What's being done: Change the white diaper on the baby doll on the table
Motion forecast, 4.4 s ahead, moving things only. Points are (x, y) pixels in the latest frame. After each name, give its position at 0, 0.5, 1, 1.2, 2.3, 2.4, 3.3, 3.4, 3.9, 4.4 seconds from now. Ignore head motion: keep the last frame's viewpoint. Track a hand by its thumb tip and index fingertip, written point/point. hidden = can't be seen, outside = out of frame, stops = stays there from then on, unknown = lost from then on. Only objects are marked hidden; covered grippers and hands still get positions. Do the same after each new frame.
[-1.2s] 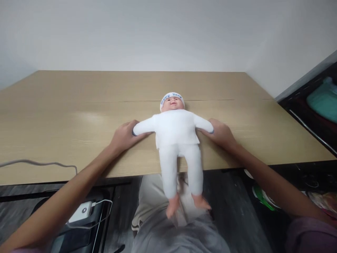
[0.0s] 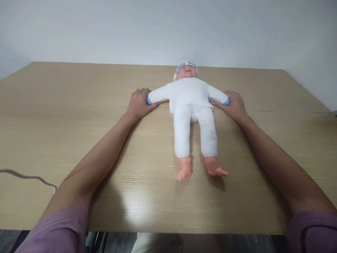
white diaper: (200, 246) (200, 246) (200, 246) (200, 246) (201, 244) outside outside outside outside (203, 233)
left hand: (161, 103)/(152, 97) (157, 105)/(152, 95) (147, 106)/(144, 100) (143, 111)/(139, 103) (203, 245)/(191, 228) outside/(195, 237) outside outside outside (170, 200)/(177, 194)
right hand: (211, 103)/(218, 99) (216, 105)/(223, 102) (223, 108)/(227, 103) (229, 110)/(232, 101) (212, 243)/(207, 216) outside/(209, 228) outside outside outside/(196, 232) (197, 221)/(187, 194)

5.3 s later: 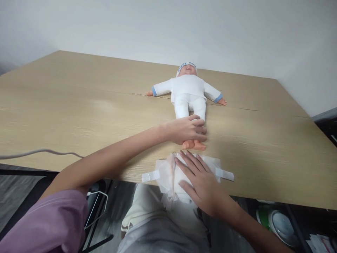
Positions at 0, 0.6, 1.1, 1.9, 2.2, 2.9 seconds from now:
baby doll in white clothes: (189, 93) (184, 75) (201, 67) (186, 80) (186, 90) (185, 91)
white diaper: (182, 188) (184, 175) (183, 156) (182, 122) stops
left hand: (192, 139)/(201, 144) (209, 112)/(221, 100) (213, 76)/(218, 63) (201, 115)/(206, 100) (175, 124)/(181, 113) (155, 129)/(169, 124)
right hand: (181, 181)/(174, 160) (177, 144)/(173, 131) unknown

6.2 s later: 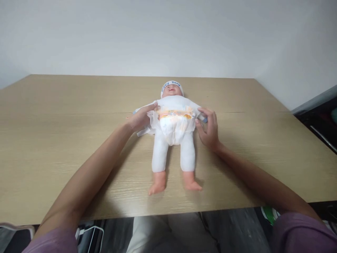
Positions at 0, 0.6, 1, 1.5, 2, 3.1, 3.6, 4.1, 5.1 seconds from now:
white diaper: (174, 126) (173, 126) (174, 127) (173, 134) (173, 136) (173, 134) (172, 129) (172, 134) (172, 135)
left hand: (159, 103)/(162, 112) (153, 118)/(155, 112) (164, 107)/(166, 104) (194, 124)/(191, 115) (193, 126)/(190, 118) (190, 129)/(193, 106) (159, 124)/(161, 114) (150, 132)/(147, 126) unknown
right hand: (197, 121)/(197, 112) (193, 125)/(187, 112) (198, 124)/(198, 122) (196, 125)/(203, 126) (202, 121)/(207, 127) (191, 128)/(184, 117) (190, 132)/(182, 116) (158, 118)/(159, 120) (157, 120)/(154, 119)

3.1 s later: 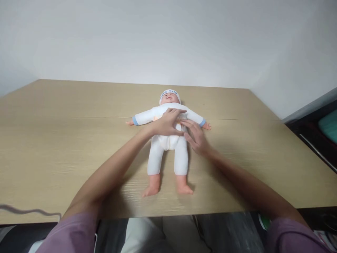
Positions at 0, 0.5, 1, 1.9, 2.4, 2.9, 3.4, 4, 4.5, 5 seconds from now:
white diaper: (169, 139) (168, 134) (167, 139) (167, 140) (168, 141) (168, 141) (169, 140) (166, 130) (169, 134) (169, 134)
left hand: (185, 135)/(188, 113) (156, 129)/(159, 120) (147, 136)/(145, 131) unknown
right hand: (185, 134)/(179, 123) (184, 137)/(177, 123) (155, 124)/(156, 126) (154, 125)/(152, 125) (152, 127)/(155, 129) (159, 124)/(165, 126) (162, 119)/(167, 125) (172, 137)/(167, 137) (175, 149)/(177, 149) (171, 156)/(171, 148)

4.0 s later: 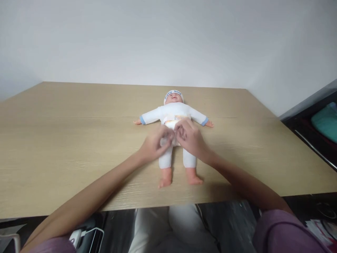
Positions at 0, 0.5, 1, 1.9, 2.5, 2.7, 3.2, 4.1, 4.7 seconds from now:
white diaper: (175, 126) (176, 131) stops
left hand: (171, 137)/(170, 136) (177, 144)/(168, 145) (174, 144)/(169, 145) (174, 142)/(168, 142) (172, 139)/(164, 135) (173, 140)/(168, 139) (174, 139)/(171, 141) stops
right hand: (181, 132)/(176, 133) (182, 145)/(184, 145) (179, 151)/(179, 144) (179, 152)/(179, 146) (186, 141)/(189, 141) (184, 143)/(186, 144) (184, 142)/(186, 143) (184, 142)/(186, 144) (183, 143)/(185, 147)

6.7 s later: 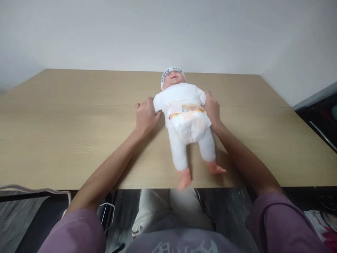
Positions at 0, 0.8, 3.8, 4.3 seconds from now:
baby doll in white clothes: (184, 108) outside outside outside
white diaper: (190, 126) outside hidden hidden
left hand: (160, 111)/(155, 102) outside outside outside
right hand: (199, 103)/(200, 97) (201, 217)/(191, 206) unknown

